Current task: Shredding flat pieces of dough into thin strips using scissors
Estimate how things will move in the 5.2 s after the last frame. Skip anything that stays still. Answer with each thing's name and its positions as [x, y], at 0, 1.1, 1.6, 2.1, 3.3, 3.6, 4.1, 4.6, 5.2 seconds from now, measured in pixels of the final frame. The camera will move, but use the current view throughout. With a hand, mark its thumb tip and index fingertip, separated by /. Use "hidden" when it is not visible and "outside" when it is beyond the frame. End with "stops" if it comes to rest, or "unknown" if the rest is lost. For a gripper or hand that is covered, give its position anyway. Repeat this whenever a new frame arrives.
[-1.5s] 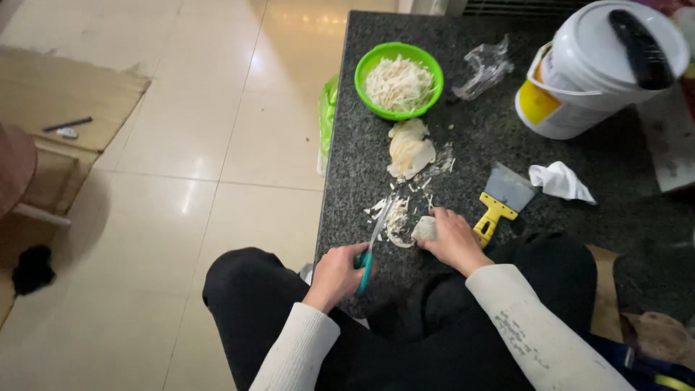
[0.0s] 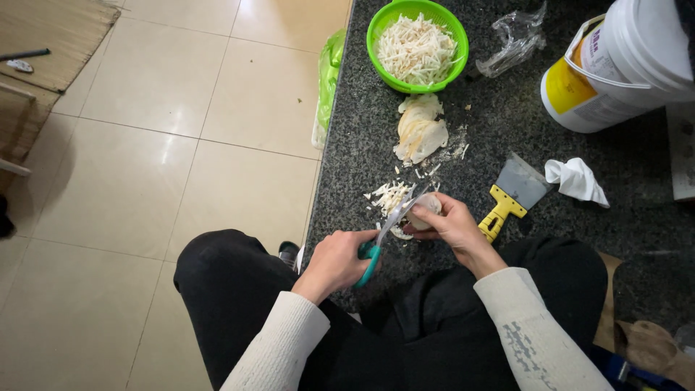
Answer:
left hand: [386, 264]/[378, 239] [382, 265]/[380, 247] [379, 268]/[378, 253] [378, 267]/[378, 255] [385, 266]/[376, 247] [380, 268]/[378, 248] [380, 267]/[379, 250] [378, 265]/[376, 246] [380, 265]/[373, 243]
right hand: [412, 209]/[416, 205] [412, 213]/[414, 211] [408, 217]/[409, 214] [407, 221]/[407, 217] [412, 213]/[412, 210] [412, 212]/[413, 211] [408, 217]/[409, 215] [414, 211]/[414, 211] [413, 211]/[414, 207]

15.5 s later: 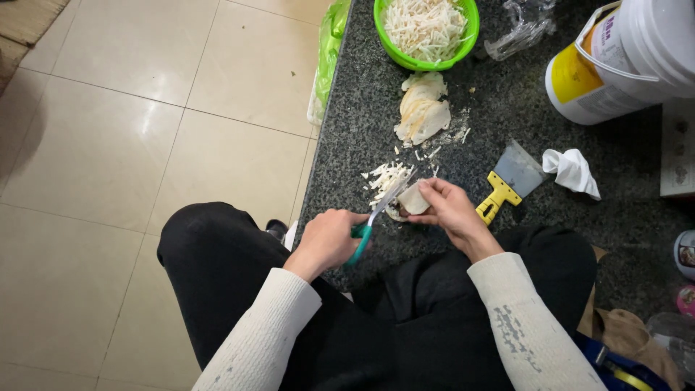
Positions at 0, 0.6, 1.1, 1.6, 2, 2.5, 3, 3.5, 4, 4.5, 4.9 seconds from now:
flat pale dough piece: [414, 198] [414, 195] [413, 197] [411, 201] [410, 199] [418, 191] [418, 192] [414, 197] [420, 192] [426, 185] [417, 197]
right hand: [421, 184]/[417, 188] [416, 187]/[415, 186] [414, 190]/[414, 189] [411, 192]/[412, 192] [411, 193]/[412, 191] [417, 186]/[417, 184] [417, 186]/[416, 187] [415, 191]/[412, 189] [413, 189]/[417, 188] [418, 180]/[420, 183] [409, 191]/[410, 190]

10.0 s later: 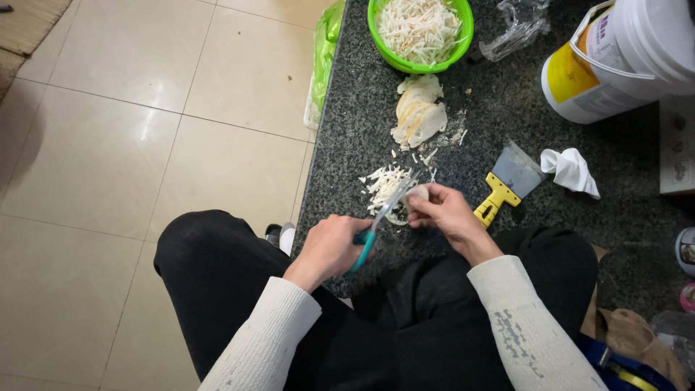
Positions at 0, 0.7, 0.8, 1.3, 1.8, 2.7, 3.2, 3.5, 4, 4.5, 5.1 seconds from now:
left hand: [376, 252]/[373, 235] [381, 251]/[372, 227] [380, 250]/[372, 226] [375, 251]/[373, 231] [377, 252]/[372, 233] [377, 251]/[368, 227] [370, 253]/[369, 234] [371, 252]/[367, 231] [373, 254]/[369, 235] [369, 250]/[365, 226] [374, 246]/[370, 221]

